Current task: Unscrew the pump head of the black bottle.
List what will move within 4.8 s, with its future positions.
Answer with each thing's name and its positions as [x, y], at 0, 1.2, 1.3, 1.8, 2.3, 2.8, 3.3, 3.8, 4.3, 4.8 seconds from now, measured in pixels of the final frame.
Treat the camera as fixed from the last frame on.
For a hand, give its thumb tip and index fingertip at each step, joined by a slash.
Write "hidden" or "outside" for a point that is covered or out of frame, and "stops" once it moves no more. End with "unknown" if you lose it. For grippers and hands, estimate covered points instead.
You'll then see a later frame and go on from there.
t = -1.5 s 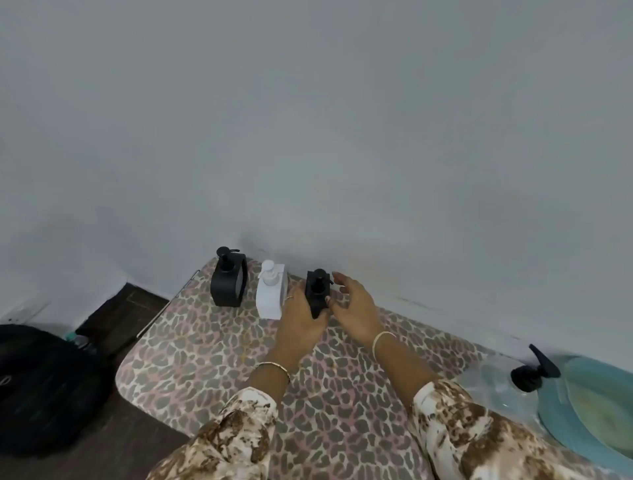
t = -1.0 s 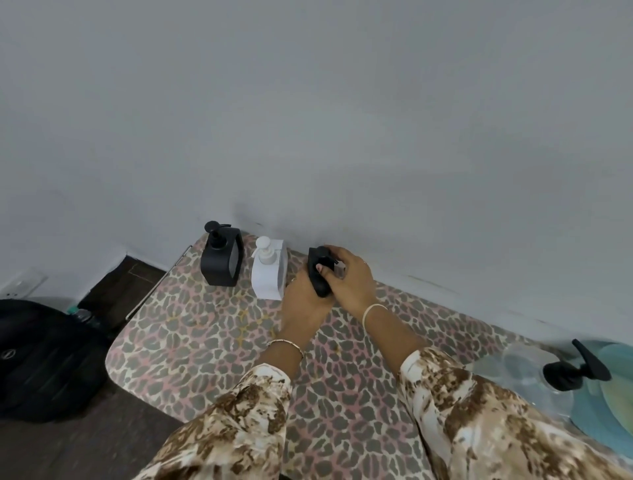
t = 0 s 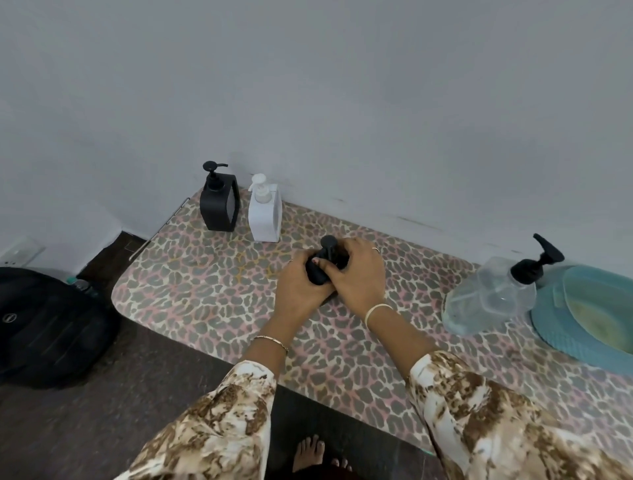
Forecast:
black square bottle with clear window: [322, 271] [324, 296] [324, 296] [325, 293] [324, 292] [324, 293] [326, 292] [327, 286] [328, 287] [315, 292]
black pump head with short tube: [329, 248] [334, 252] [335, 253] [331, 248] [332, 249] [330, 245] [333, 246] [365, 238] [409, 270] [359, 334]
left hand: [337, 279]/[321, 255] [327, 297]/[326, 263] [328, 297]/[324, 260] [328, 295]/[320, 256] [329, 295]/[318, 255] [328, 293]/[318, 257] [325, 290]/[316, 256] [328, 286]/[311, 255] [337, 306]/[308, 253] [269, 318]/[263, 298]
right hand: [318, 257]/[333, 250] [313, 275]/[331, 256] [318, 277]/[331, 260] [322, 276]/[339, 255] [321, 273]/[336, 263] [320, 272]/[328, 258] [320, 272]/[335, 261] [349, 253]/[358, 245] [394, 284]/[406, 285] [347, 357]/[365, 347]

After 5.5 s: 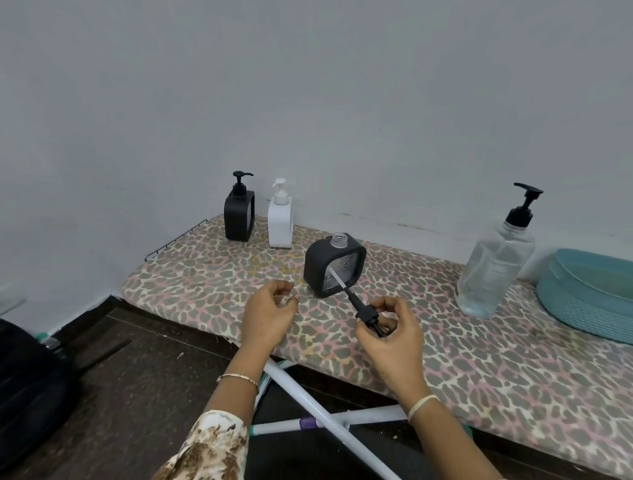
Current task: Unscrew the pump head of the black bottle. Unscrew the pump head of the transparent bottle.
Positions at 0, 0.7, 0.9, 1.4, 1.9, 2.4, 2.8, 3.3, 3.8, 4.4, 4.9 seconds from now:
black pump head with short tube: [368, 315] [287, 290] [285, 287] [288, 293] [292, 286] stops
tall transparent bottle: [494, 270] [494, 270] [494, 270] [494, 270] [494, 270] [489, 271] [488, 270] [450, 282] [441, 286] stops
black pump head with long tube: [523, 208] [523, 208] [523, 208] [523, 208] [523, 208] [523, 208] [519, 209] [476, 211] [469, 217] stops
left hand: [295, 297]/[291, 285] [275, 280]/[276, 281] [279, 280]/[279, 274] [286, 274]/[279, 260] [388, 265]/[381, 244] [512, 276]/[482, 237] [524, 258]/[487, 217] [490, 273]/[457, 222] [481, 282]/[447, 229] [479, 281]/[439, 225] [478, 282]/[439, 228]
right hand: [356, 325]/[370, 307] [278, 291]/[293, 287] [281, 290]/[289, 283] [298, 306]/[305, 286] [423, 276]/[431, 260] [503, 212]/[525, 210] [505, 206]/[508, 210] [457, 218]/[459, 218] [458, 234]/[464, 221] [450, 224]/[467, 212] [439, 220]/[441, 212]

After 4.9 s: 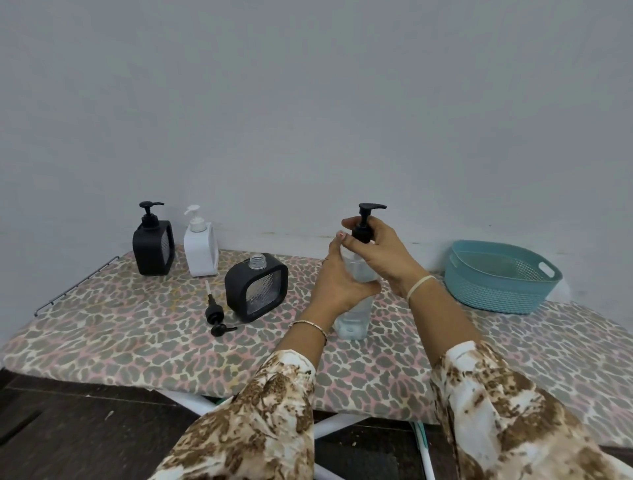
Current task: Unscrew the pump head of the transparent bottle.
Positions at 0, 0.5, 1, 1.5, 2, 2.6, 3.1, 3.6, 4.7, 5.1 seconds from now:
black pump head with long tube: [364, 225] [368, 223] [365, 224] [366, 224] [370, 219] [473, 106] [522, 201] [467, 276] [419, 310] [428, 311]
left hand: [383, 283]/[348, 238] [383, 285]/[351, 235] [383, 285]/[350, 236] [382, 285]/[349, 236] [386, 286]/[350, 237] [387, 291]/[350, 249] [386, 266]/[357, 238] [386, 268]/[353, 237] stops
right hand: [341, 232]/[344, 224] [357, 235]/[368, 230] [355, 239]/[370, 227] [354, 229]/[374, 229] [350, 228]/[357, 219] [446, 111]/[453, 107] [494, 190]/[509, 192] [443, 273]/[461, 272] [408, 308]/[428, 295] [368, 312]/[392, 260]

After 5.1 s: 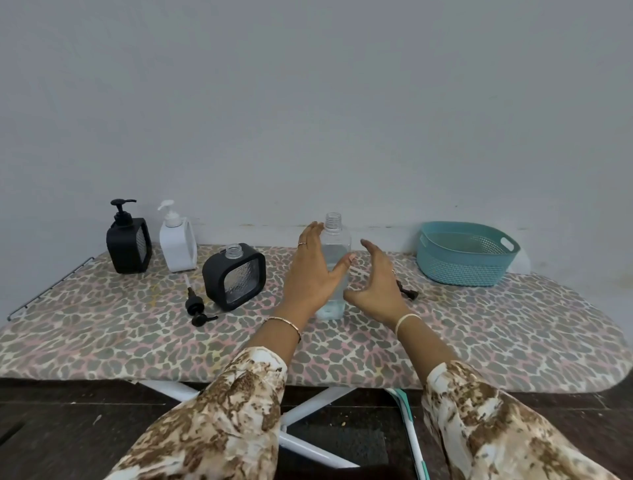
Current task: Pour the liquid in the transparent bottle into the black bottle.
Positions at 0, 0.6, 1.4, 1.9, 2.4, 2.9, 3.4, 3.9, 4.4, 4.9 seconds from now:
black square bottle with clear window: [234, 278] [237, 276] [262, 277] [266, 275] stops
tall transparent bottle: [333, 267] [331, 267] [330, 259] [310, 264] [311, 268] [312, 265] [312, 261] stops
left hand: [353, 252]/[322, 221] [239, 272]/[207, 245] [269, 276]/[248, 266] [273, 277]/[249, 254] [273, 278]/[250, 259] [274, 276]/[251, 262] [274, 278]/[250, 260] [274, 280]/[251, 262] [275, 280]/[252, 262] [274, 289]/[254, 264]
right hand: [342, 292]/[362, 242] [302, 274]/[341, 249] [313, 272]/[337, 245] [308, 280]/[319, 245] [314, 286]/[316, 248] [319, 281]/[315, 246] [326, 274]/[316, 245] [327, 271]/[317, 244] stops

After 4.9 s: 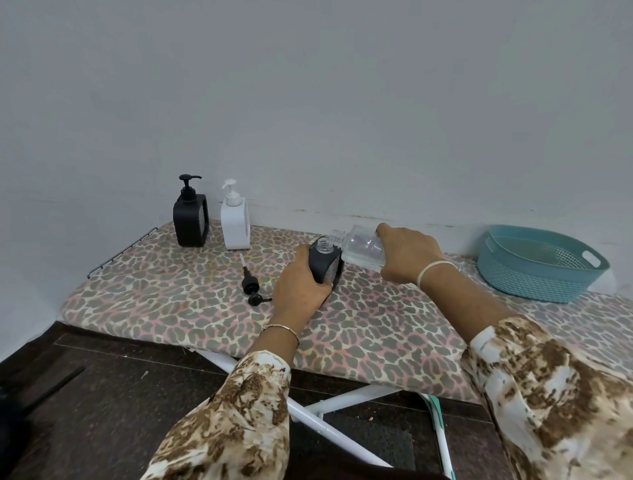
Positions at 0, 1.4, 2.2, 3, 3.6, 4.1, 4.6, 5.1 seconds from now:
left hand: [330, 279]/[312, 251] [325, 298]/[312, 251] stops

